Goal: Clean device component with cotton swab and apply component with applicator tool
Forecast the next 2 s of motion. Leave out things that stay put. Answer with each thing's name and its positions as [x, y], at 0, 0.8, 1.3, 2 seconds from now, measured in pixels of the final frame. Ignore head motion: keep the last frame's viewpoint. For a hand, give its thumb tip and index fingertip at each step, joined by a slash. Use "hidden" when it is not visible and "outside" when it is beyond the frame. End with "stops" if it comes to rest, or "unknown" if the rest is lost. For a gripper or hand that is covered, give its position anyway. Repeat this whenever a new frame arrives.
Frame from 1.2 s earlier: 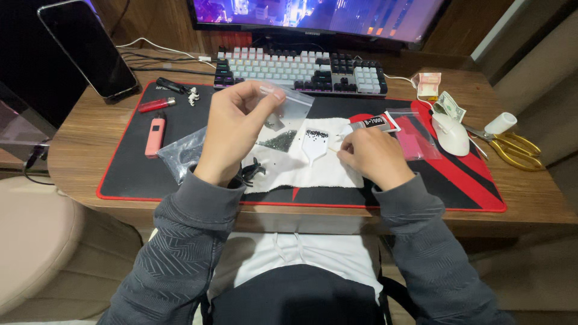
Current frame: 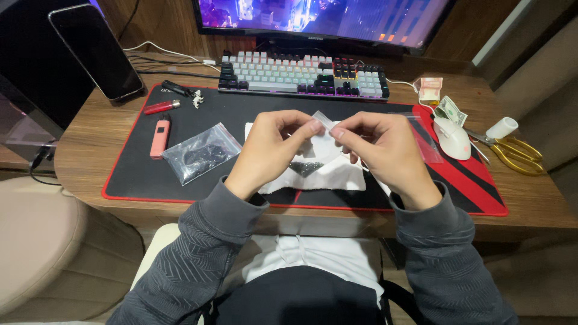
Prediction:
small clear zip bag of tiny dark beads: [313, 147] [325, 142] [324, 140] [313, 155]
left hand: [321, 124]/[322, 127] [326, 133]/[327, 135] [321, 126]/[324, 126] [297, 135]/[293, 142]
right hand: [336, 135]/[332, 133] [319, 144]/[327, 146] [311, 144]/[324, 146] [321, 141]/[328, 151]

